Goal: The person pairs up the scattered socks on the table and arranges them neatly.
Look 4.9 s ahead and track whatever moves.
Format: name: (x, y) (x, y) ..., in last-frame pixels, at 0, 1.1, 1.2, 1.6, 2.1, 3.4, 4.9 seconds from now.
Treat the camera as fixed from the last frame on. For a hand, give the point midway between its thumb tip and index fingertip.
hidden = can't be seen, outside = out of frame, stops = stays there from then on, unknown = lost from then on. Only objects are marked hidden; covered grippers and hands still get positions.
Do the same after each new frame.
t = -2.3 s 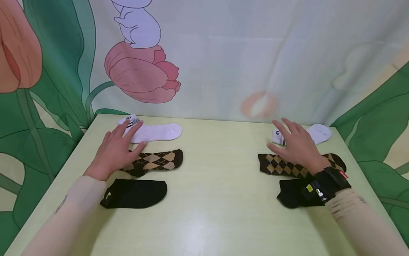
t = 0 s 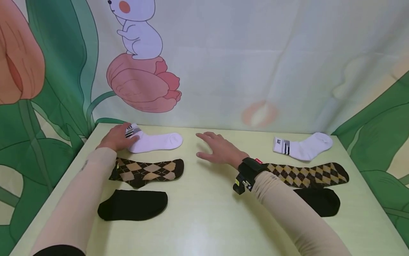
white sock with black stripes: (153, 143) (153, 143) (153, 143) (153, 143) (158, 146) (159, 145) (162, 144)
left hand: (138, 131) (143, 135) (143, 135) (144, 136) (147, 136) (149, 136) (140, 135)
right hand: (193, 143) (184, 139) (182, 138) (177, 140) (179, 140) (179, 140) (185, 138)

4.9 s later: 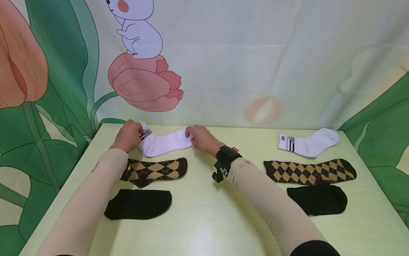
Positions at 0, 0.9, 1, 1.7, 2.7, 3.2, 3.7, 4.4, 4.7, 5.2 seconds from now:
white sock with black stripes: (163, 144) (164, 140) (165, 140) (165, 139) (169, 138) (171, 141) (174, 144) (176, 147) (178, 149) (183, 153)
left hand: (143, 135) (141, 131) (141, 131) (141, 131) (143, 130) (145, 133) (146, 135) (148, 138) (149, 139) (153, 141)
right hand: (188, 137) (191, 134) (191, 134) (193, 132) (198, 131) (200, 134) (203, 136) (206, 139) (208, 141) (214, 145)

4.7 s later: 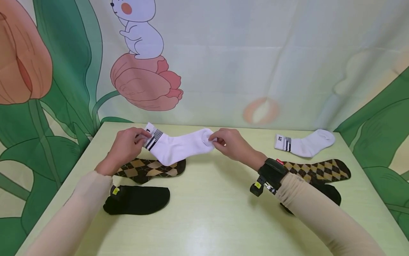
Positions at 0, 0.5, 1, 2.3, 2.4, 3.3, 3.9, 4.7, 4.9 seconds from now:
white sock with black stripes: (177, 148) (182, 152) (188, 156) (208, 173) (209, 174) (220, 184) (224, 189) (225, 195) (226, 195)
left hand: (149, 137) (153, 140) (158, 144) (175, 158) (176, 160) (186, 167) (190, 171) (191, 178) (192, 179)
right hand: (207, 140) (212, 144) (218, 148) (237, 161) (239, 163) (249, 171) (252, 177) (251, 181) (251, 181)

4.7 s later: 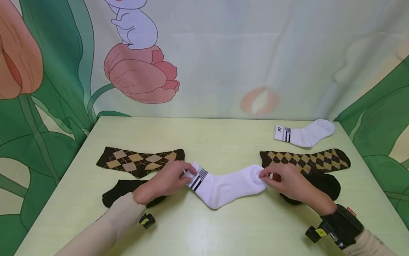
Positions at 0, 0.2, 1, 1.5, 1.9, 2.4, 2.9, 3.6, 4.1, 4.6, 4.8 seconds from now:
white sock with black stripes: (224, 188) (225, 188) (227, 188) (228, 189) (227, 189) (227, 189) (227, 189) (234, 191) stops
left hand: (190, 172) (191, 172) (193, 175) (192, 176) (193, 176) (193, 176) (193, 176) (197, 167) (211, 155) (224, 147) (228, 145)
right hand: (251, 173) (250, 173) (251, 175) (252, 176) (252, 177) (252, 177) (252, 177) (259, 171) (266, 159) (272, 149) (275, 145)

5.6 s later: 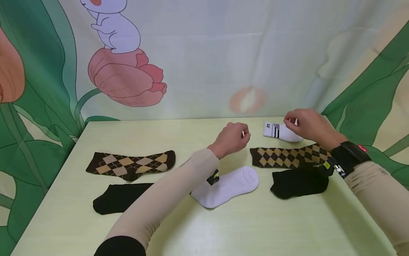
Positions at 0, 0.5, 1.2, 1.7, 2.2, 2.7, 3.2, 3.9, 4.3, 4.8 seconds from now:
left hand: (238, 136) (248, 135) (255, 133) (259, 133) (262, 137) (260, 138) (258, 138) (254, 140) (253, 140) (256, 136)
right hand: (272, 124) (275, 120) (284, 119) (289, 120) stops

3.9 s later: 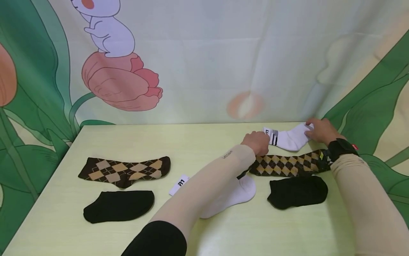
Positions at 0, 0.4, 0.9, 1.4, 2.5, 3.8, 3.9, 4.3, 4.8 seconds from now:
left hand: (252, 146) (252, 147) (255, 143) (254, 138) (259, 132) (250, 135) (251, 135) (253, 134) (253, 132)
right hand: (291, 128) (291, 129) (289, 126) (290, 125) (295, 123) (299, 122) stops

